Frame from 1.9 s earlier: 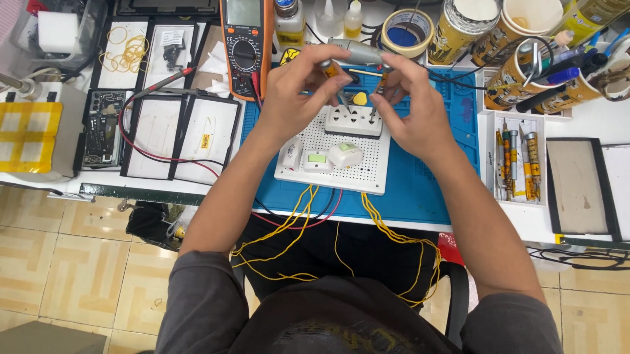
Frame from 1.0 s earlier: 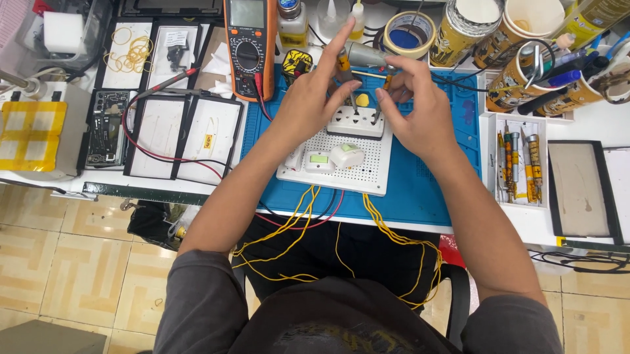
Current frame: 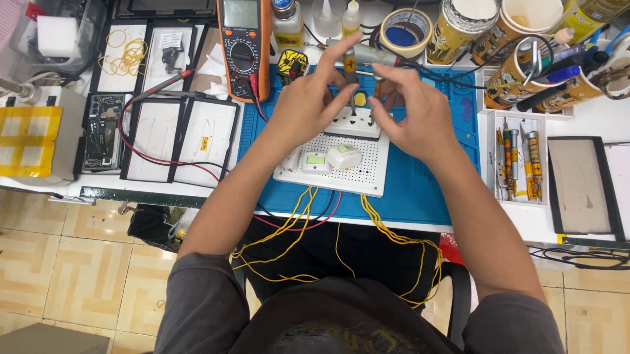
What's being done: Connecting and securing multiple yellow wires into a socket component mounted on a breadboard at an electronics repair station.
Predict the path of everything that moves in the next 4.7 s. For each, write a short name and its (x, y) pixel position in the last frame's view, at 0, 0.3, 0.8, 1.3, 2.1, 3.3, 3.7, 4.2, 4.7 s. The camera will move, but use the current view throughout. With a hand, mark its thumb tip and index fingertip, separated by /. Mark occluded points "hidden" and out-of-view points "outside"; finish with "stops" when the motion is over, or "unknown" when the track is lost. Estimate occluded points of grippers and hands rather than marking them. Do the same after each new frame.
thick gray screwdriver with yellow label: (350, 74) (361, 95) (351, 71) (363, 91) (368, 96) (373, 86) (346, 75) (360, 97) (354, 85)
slim screwdriver with orange tape: (376, 94) (378, 93) (374, 110) (383, 97) (379, 99) hidden (387, 99) (374, 99) (390, 80)
left hand: (355, 89)/(353, 38) (367, 107)/(380, 68) (357, 90)/(351, 32) (368, 105)/(383, 71) (370, 106)/(384, 71) (361, 108)/(373, 51) (359, 104)/(352, 40) (366, 105)/(382, 78) (359, 94)/(366, 59)
right hand: (373, 100)/(378, 66) (378, 94)/(381, 60) (376, 106)/(370, 93) (393, 76)/(389, 67) (384, 85)/(373, 63) (362, 104)/(355, 94) (387, 83)/(400, 74) (373, 95)/(368, 64) (385, 82)/(401, 47)

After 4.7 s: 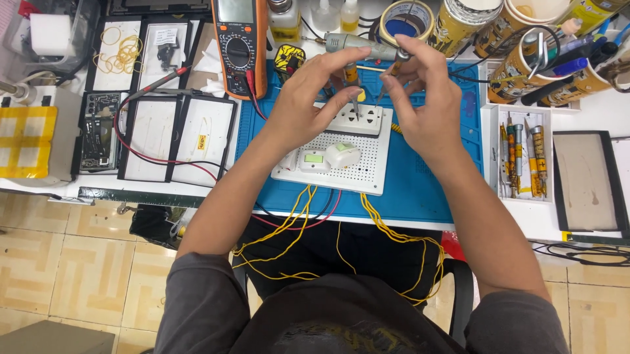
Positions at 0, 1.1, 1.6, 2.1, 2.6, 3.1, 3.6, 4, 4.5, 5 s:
thick gray screwdriver with yellow label: (352, 82) (344, 77) (342, 76) (341, 75) (341, 77) (340, 78) (352, 89) (352, 86) (343, 80) (350, 80)
slim screwdriver with orange tape: (389, 76) (374, 100) (367, 83) (381, 97) (365, 77) (383, 88) (381, 88) (381, 83) (383, 88) (378, 84)
left hand: (358, 91)/(363, 55) (352, 80)/(351, 35) (375, 114)/(394, 91) (351, 79)/(345, 36) (374, 112)/(393, 90) (354, 81)/(350, 41) (365, 94)/(374, 62) (361, 91)/(366, 57) (353, 82)/(354, 47) (360, 96)/(362, 45)
right hand: (385, 78)/(400, 42) (372, 98)/(368, 83) (370, 104)/(361, 52) (386, 84)/(382, 80) (376, 94)/(365, 47) (391, 77)/(392, 59) (392, 73)/(390, 52) (390, 75)/(388, 50) (390, 76)/(392, 56) (381, 84)/(383, 49)

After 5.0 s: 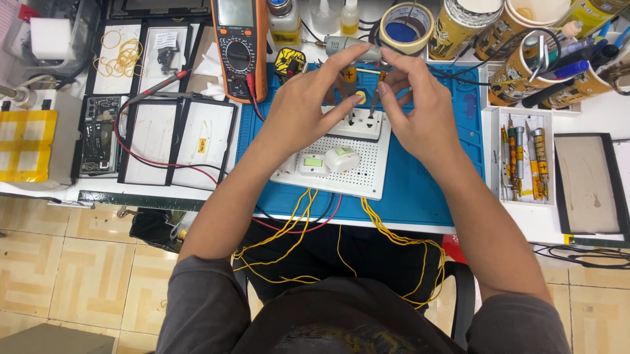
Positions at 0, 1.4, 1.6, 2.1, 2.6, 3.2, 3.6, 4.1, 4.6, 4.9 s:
thick gray screwdriver with yellow label: (349, 84) (335, 73) (328, 72) (328, 71) (331, 74) (323, 69) (349, 93) (332, 81) (328, 73) (323, 68)
slim screwdriver with orange tape: (378, 88) (361, 94) (361, 96) (362, 92) (362, 93) (363, 97) (367, 92) (362, 93) (363, 97) (388, 74)
left hand: (360, 99)/(362, 49) (345, 79)/(345, 37) (337, 70)/(337, 35) (339, 69)/(335, 34) (344, 74)/(345, 41) (333, 66)/(327, 29) (356, 96)/(367, 68) (343, 80)/(349, 53) (340, 79)/(342, 36) (339, 74)/(329, 36)
right hand: (381, 88)/(383, 53) (358, 108)/(368, 71) (362, 106)/(369, 75) (359, 108)/(370, 66) (359, 109)/(369, 67) (364, 103)/(372, 77) (367, 98)/(382, 69) (360, 106)/(370, 66) (360, 107)/(374, 74) (377, 85)/(401, 47)

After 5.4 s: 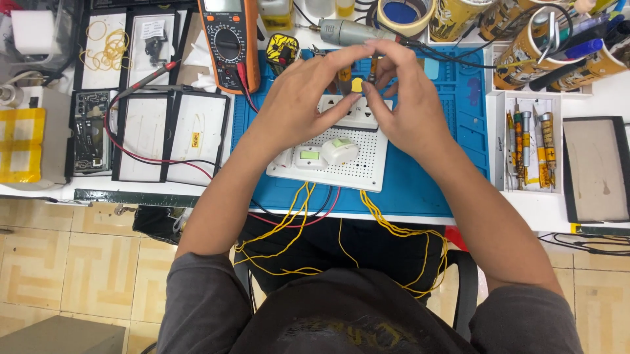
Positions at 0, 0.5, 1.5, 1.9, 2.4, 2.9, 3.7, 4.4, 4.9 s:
thick gray screwdriver with yellow label: (345, 81) (343, 81) (335, 76) (334, 76) (342, 86) (314, 68) (314, 66) (323, 75) (324, 76)
left hand: (357, 93)/(365, 52) (358, 90)/(362, 54) (361, 93)/(355, 49) (362, 98)/(350, 51) (357, 96)/(362, 64) (341, 67)/(329, 34) (340, 66)/(329, 35) (349, 77)/(344, 51) (350, 79)/(344, 51)
right hand: (365, 85)/(375, 42) (371, 81)/(383, 53) (362, 88)/(365, 38) (364, 88)/(367, 38) (364, 86)/(369, 39) (367, 84)/(381, 34) (368, 84)/(384, 35) (363, 89)/(374, 41) (361, 92)/(367, 47)

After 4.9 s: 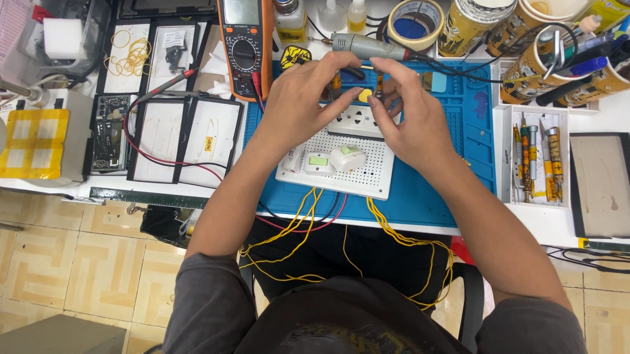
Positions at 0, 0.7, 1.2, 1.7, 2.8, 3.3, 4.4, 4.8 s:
thick gray screwdriver with yellow label: (335, 87) (332, 83) (333, 82) (334, 86) (351, 90) (358, 85) (362, 77) (364, 86)
left hand: (360, 90)/(355, 63) (352, 83)/(348, 61) (355, 85)/(349, 61) (354, 93)/(352, 62) (360, 100)/(369, 64) (368, 100)/(361, 60) (368, 97)/(366, 45) (363, 97)/(371, 62)
right hand: (370, 103)/(377, 60) (370, 101)/(376, 61) (370, 103)/(379, 62) (369, 103)/(379, 65) (378, 92)/(383, 57) (382, 89)/(387, 52) (380, 92)/(384, 54) (377, 93)/(381, 53)

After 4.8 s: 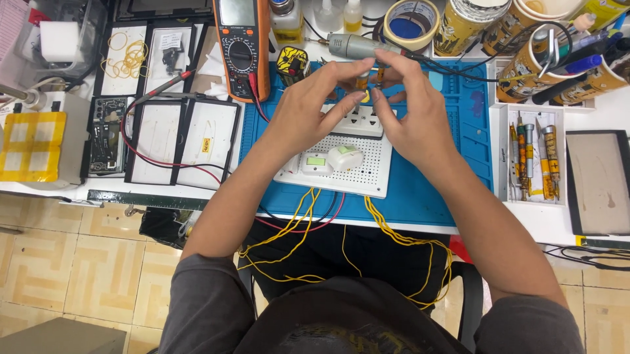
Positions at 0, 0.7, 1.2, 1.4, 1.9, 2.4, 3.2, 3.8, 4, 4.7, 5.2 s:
thick gray screwdriver with yellow label: (360, 86) (326, 65) (334, 72) (332, 72) (332, 81) (332, 75) (343, 89) (321, 67) (321, 78) (319, 79) (329, 80)
slim screwdriver with orange tape: (379, 81) (378, 80) (377, 83) (365, 93) (360, 99) (358, 99) (358, 99) (361, 95) (384, 79) (391, 73) (388, 75)
left hand: (360, 97)/(367, 62) (331, 59)/(325, 30) (342, 73)/(335, 47) (339, 69)/(331, 52) (340, 74)/(337, 64) (338, 68)/(334, 48) (349, 89)/(352, 75) (323, 57)/(315, 36) (332, 69)/(325, 48) (333, 65)/(318, 53) (344, 78)/(340, 54)
right hand: (374, 93)/(377, 53) (372, 96)/(377, 55) (372, 91)/(392, 58) (361, 102)/(373, 70) (355, 109)/(363, 79) (356, 111)/(360, 79) (354, 114)/(361, 79) (358, 109)/(369, 74) (374, 91)/(399, 54) (383, 78)/(405, 39) (380, 83)/(401, 44)

